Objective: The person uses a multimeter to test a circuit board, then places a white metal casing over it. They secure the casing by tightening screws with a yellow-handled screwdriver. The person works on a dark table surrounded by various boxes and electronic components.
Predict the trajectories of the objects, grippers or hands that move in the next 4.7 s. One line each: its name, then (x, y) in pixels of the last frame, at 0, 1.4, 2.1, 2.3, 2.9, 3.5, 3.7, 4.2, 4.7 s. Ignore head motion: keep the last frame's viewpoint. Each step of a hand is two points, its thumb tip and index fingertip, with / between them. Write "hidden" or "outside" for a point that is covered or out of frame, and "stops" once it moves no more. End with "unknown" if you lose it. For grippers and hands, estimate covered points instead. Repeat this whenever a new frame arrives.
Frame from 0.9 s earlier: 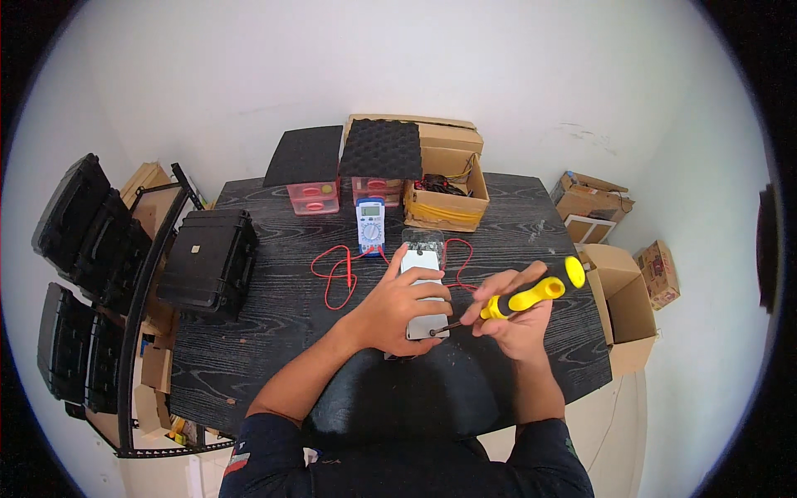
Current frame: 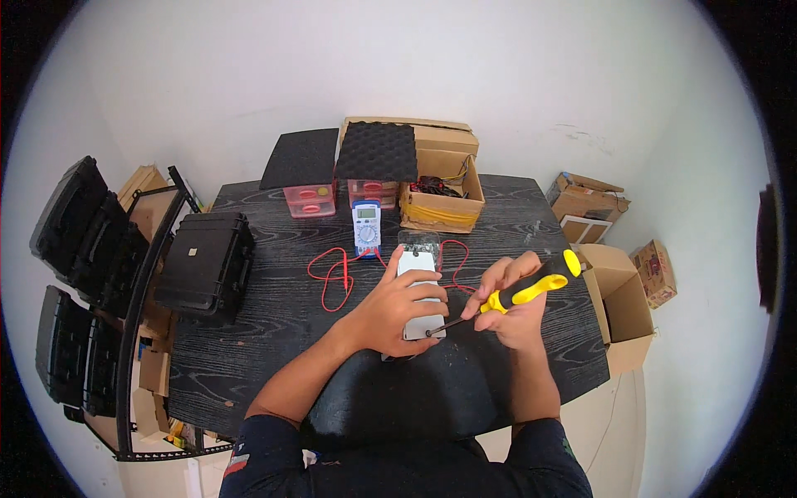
yellow and black screwdriver: (511, 296) (502, 292) (504, 294) (498, 294) (498, 294) (480, 231) (461, 248) (460, 258) (458, 262)
white metal casing: (420, 296) (419, 296) (418, 297) (419, 296) (419, 297) (420, 297) (418, 297) (418, 296) (389, 301)
left hand: (431, 341)/(444, 316) (431, 340)/(443, 316) (431, 341)/(442, 316) (430, 342)/(446, 314) (429, 342)/(446, 313) (429, 340)/(444, 316) (426, 338)/(442, 317) (424, 339)/(442, 316) (392, 339)/(412, 317)
right hand: (479, 324)/(504, 280) (488, 315)/(502, 272) (495, 318)/(493, 279) (483, 318)/(482, 280) (478, 320)/(483, 283) (475, 220)/(476, 208) (452, 244)/(462, 233) (449, 255)/(462, 241) (416, 326)/(415, 305)

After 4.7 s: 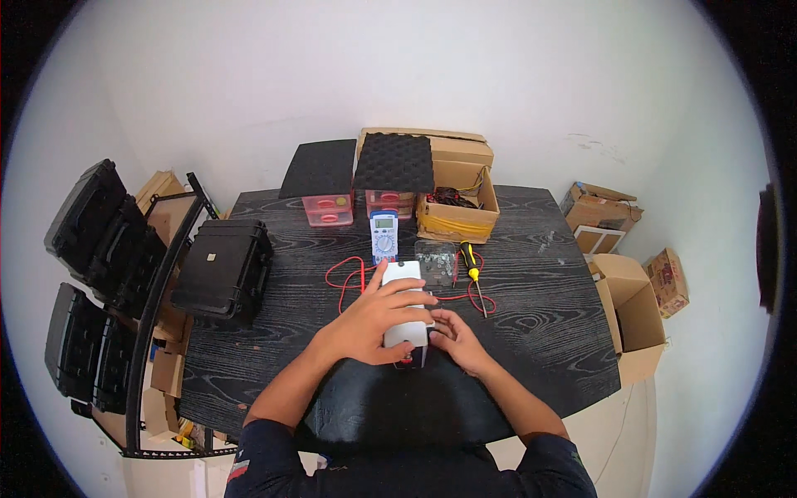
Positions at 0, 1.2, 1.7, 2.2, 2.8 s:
white metal casing: (405, 309) (422, 338) (422, 338) (421, 339) (487, 347)
left hand: (408, 346)/(427, 324) (390, 352)/(373, 307) (392, 353)/(379, 308) (391, 355)/(378, 308) (427, 366)/(439, 318)
right hand: (431, 334)/(430, 314) (457, 338)/(465, 316) (458, 321)/(462, 304) (442, 336)/(460, 302) (437, 377)/(445, 335)

